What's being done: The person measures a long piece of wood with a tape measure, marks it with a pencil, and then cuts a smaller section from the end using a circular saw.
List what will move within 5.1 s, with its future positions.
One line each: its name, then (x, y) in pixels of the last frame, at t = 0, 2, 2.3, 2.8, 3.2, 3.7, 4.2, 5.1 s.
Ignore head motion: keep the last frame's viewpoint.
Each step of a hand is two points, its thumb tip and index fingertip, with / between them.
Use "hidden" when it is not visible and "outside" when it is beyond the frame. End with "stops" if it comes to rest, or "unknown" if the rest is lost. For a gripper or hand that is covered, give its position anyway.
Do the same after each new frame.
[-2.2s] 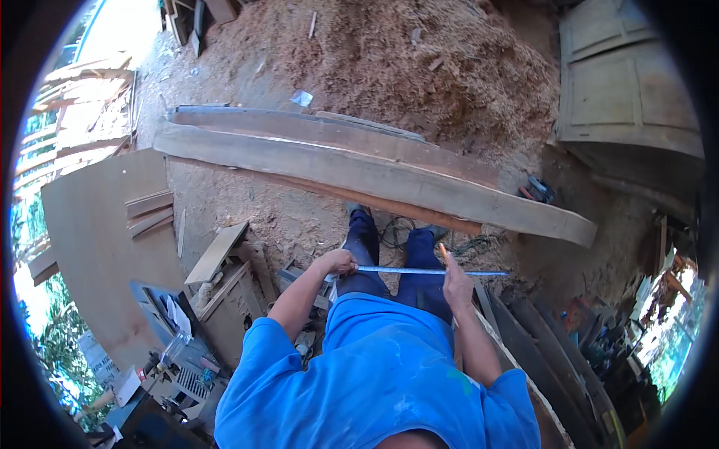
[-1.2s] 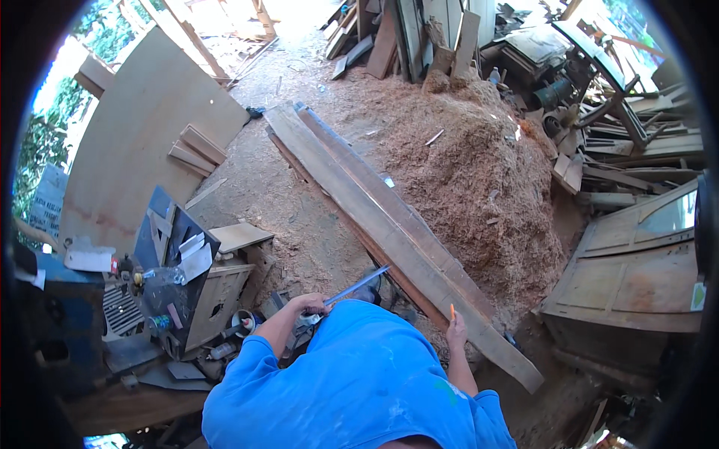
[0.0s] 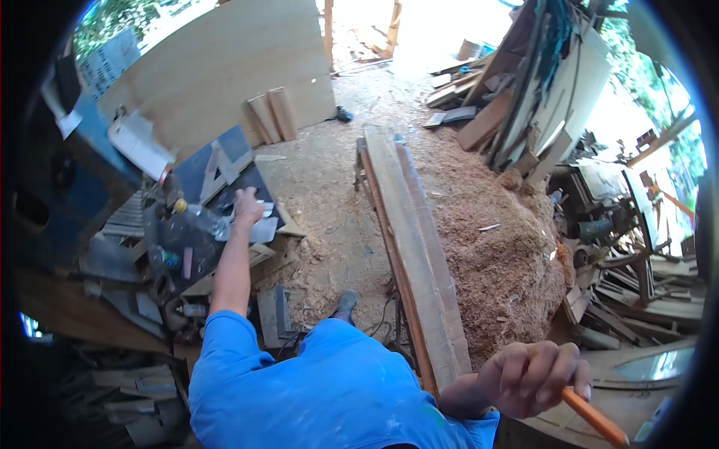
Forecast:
orange pencil: (590, 414) (381, 445) hidden hidden hidden hidden hidden hidden
pale grey-brown wooden plank: (413, 253) (443, 362) (438, 374) (434, 389) (444, 382) (449, 393) (444, 388) (437, 372)
red and silver circular saw: (463, 425) (463, 425) (463, 425) (463, 425) (463, 425) (462, 427) (459, 432) (462, 442)
left hand: (260, 206)/(254, 192) (439, 379)/(444, 373) (436, 411)/(446, 406) (456, 405)/(465, 397) (466, 401)/(475, 392) (470, 404)/(474, 392) (467, 403)/(473, 392) (462, 380)/(468, 371)
right hand: (563, 405)/(579, 389) (391, 445)/(390, 444) outside (457, 447)/(453, 443) (453, 429)/(453, 426) (450, 417)/(449, 418) (446, 429)/(446, 429) outside

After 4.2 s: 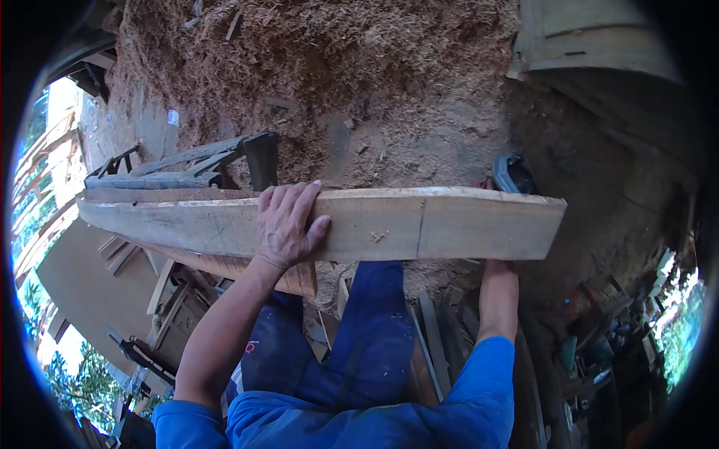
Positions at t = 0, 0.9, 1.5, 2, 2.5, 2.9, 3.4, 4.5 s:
pale grey-brown wooden plank: (292, 226) (275, 214) (271, 218) (270, 218) (257, 222) (249, 224) (184, 235) (221, 225)
red and silver circular saw: (509, 176) (374, 366) (372, 337) (373, 313) (369, 287) (363, 259) (416, 316) (458, 379)
left hand: (329, 218)/(316, 181) (276, 192)/(264, 167) (278, 200)/(275, 175) (281, 202)/(275, 176) (284, 205)/(278, 179) (285, 208)/(278, 180) (291, 218)/(269, 179) (264, 246)/(259, 186)
right hand: (480, 192)/(485, 186) (366, 385)/(380, 375) (363, 358)/(378, 348) (366, 344)/(381, 332) (368, 326)/(380, 317) (371, 303)/(385, 295) (412, 363)/(417, 357) (442, 396)/(452, 388)

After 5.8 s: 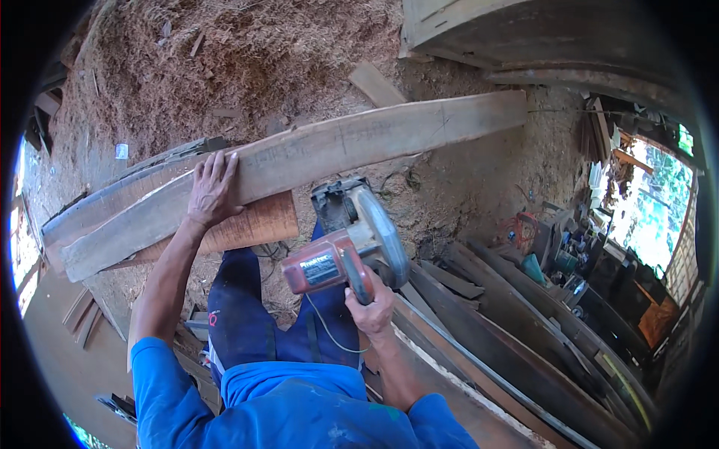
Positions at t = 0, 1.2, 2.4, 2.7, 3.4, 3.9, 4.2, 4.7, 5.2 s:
pale grey-brown wooden plank: (275, 166) (282, 163) (276, 164) (273, 163) (176, 214) (198, 209) (236, 175) (288, 155) (287, 158)
red and silver circular saw: (348, 245) (344, 204) (335, 168) (333, 153) (381, 186) (392, 230) (390, 234) (352, 227) (325, 221)
left hand: (238, 210)/(232, 153) (244, 172)/(227, 144) (247, 176)/(230, 146) (248, 176)/(230, 146) (208, 222)/(180, 180) (131, 267)/(109, 226) (182, 240)/(156, 187) (284, 196)/(257, 136) (235, 176)/(214, 147)
right hand: (350, 292)/(359, 266) (342, 256)/(350, 235) (336, 219)/(343, 200) (332, 199)/(338, 187) (392, 234)/(403, 192) (404, 270)/(413, 241) (397, 273)/(407, 253) (358, 275)/(365, 248) (327, 273)/(333, 250)

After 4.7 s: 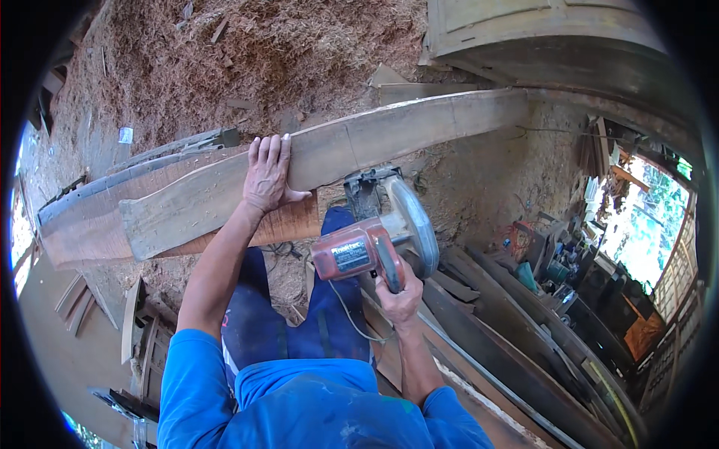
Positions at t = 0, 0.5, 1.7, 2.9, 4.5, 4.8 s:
pale grey-brown wooden plank: (315, 157) (311, 159) (299, 168) (242, 186) (249, 167) (249, 173)
red and silver circular saw: (377, 233) (350, 226) (338, 193) (354, 152) (403, 250) (361, 237)
left hand: (307, 197)/(285, 134) (255, 173)/(235, 141) (258, 178)/(243, 148) (262, 182)/(245, 147) (143, 241)/(151, 246) (234, 159)/(214, 142)
right hand: (381, 280)/(389, 254) (350, 276)/(357, 255) (336, 246)/(343, 224) (352, 207)/(367, 173) (404, 292)/(414, 272) (358, 276)/(366, 260)

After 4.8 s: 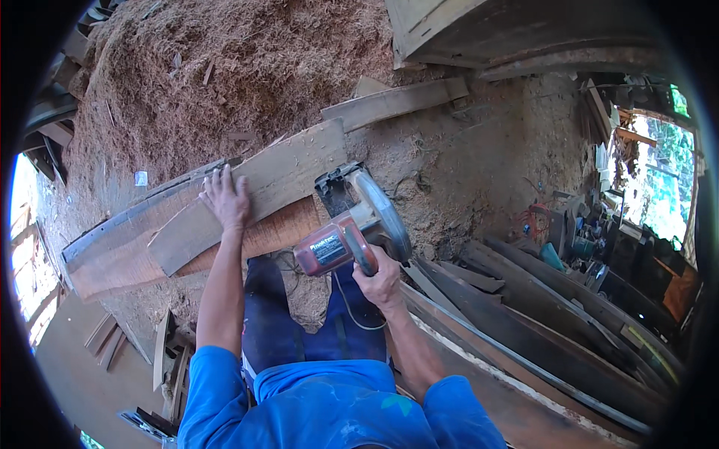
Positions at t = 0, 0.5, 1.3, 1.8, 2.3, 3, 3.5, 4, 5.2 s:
pale grey-brown wooden plank: (253, 191) (255, 195) (251, 198) (244, 202) (241, 203) (250, 200) (251, 197) (247, 202) (232, 224)
red and silver circular saw: (355, 227) (342, 208) (325, 176) (311, 160) (290, 143) (353, 123) (406, 159) (375, 121) (192, 32)
left hand: (237, 180)/(218, 168) (251, 183)/(229, 169) (253, 187)/(231, 172) (257, 188)/(233, 172) (259, 187)/(235, 172) (259, 188)/(234, 172) (257, 190)/(231, 173) (260, 190)/(234, 174) (277, 184)/(253, 167)
right hand: (358, 264)/(364, 247) (346, 258)/(351, 240) (338, 243)/(343, 223) (334, 227)/(337, 209) (327, 203)/(331, 188) (404, 165)/(402, 153) (386, 194)/(382, 177) (385, 169)/(383, 168) (212, 48)/(221, 45)

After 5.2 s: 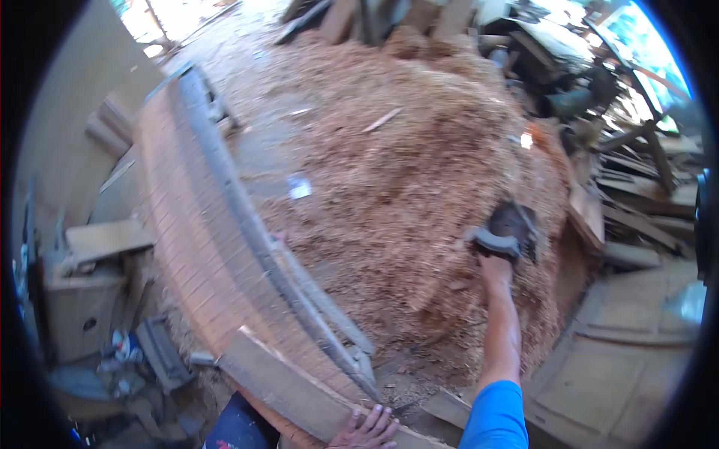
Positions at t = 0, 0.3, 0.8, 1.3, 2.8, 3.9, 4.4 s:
pale grey-brown wooden plank: (320, 406) (311, 394) (311, 393) (344, 386) (340, 366) (272, 216) (221, 211)
wide reddish-brown wooden plank: (213, 247) (213, 247) (213, 247) (218, 256) (202, 210) (191, 229) (173, 191)
left hand: (391, 445)/(397, 420) (391, 447)/(399, 421) outside/(402, 421) (247, 355)/(214, 340) (286, 340)/(257, 316) (253, 347)/(245, 319) (219, 383)/(215, 365)
right hand: (483, 259)/(486, 262) (481, 261)/(482, 256) (420, 394)/(424, 385) (417, 436)/(434, 433) (432, 390)/(435, 388) (346, 270)/(348, 270) (285, 171)/(282, 177)

